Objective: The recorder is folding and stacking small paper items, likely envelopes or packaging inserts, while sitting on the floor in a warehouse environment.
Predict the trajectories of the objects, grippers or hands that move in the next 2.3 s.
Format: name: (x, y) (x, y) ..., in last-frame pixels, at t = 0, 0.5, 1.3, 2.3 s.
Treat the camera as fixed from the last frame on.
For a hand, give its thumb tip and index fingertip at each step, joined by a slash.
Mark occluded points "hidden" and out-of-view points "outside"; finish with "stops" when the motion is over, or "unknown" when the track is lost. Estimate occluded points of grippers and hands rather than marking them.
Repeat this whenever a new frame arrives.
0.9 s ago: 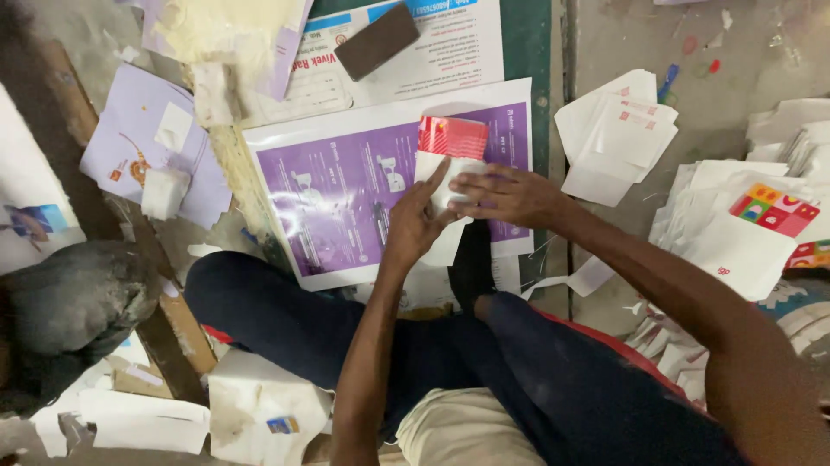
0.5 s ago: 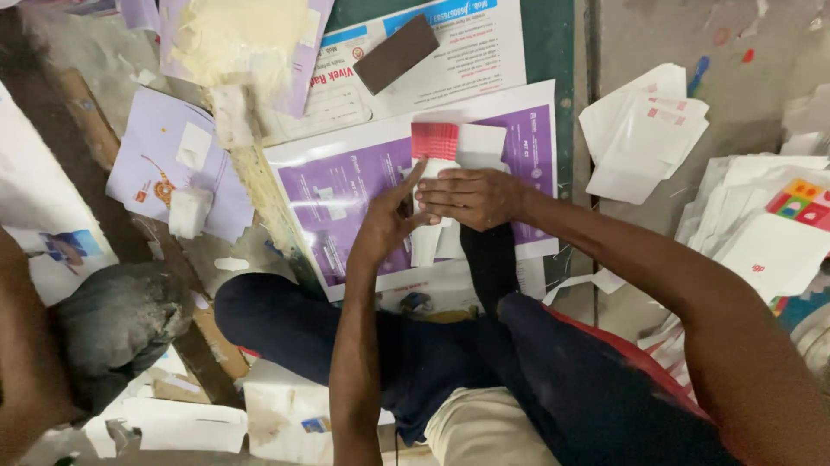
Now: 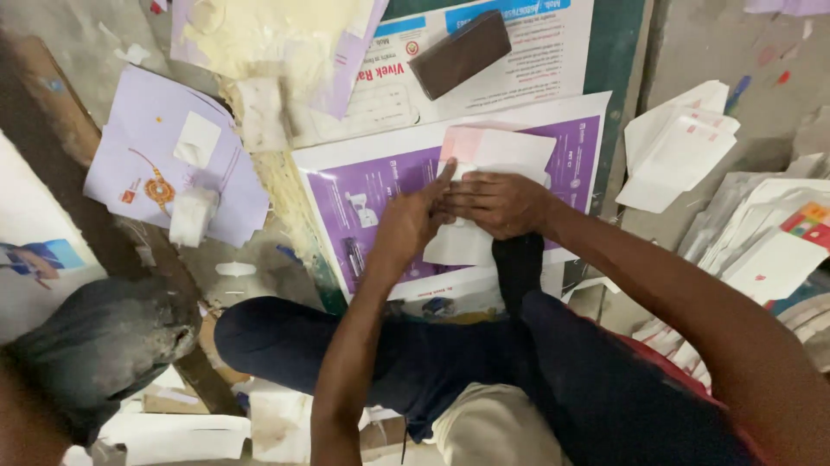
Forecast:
left hand: (454, 215)/(454, 152) (477, 123)/(467, 152) (447, 195)/(433, 204) (465, 116)/(463, 132)
right hand: (475, 213)/(448, 204) (476, 221)/(451, 212) (477, 229)/(459, 199) (432, 256)/(427, 234)

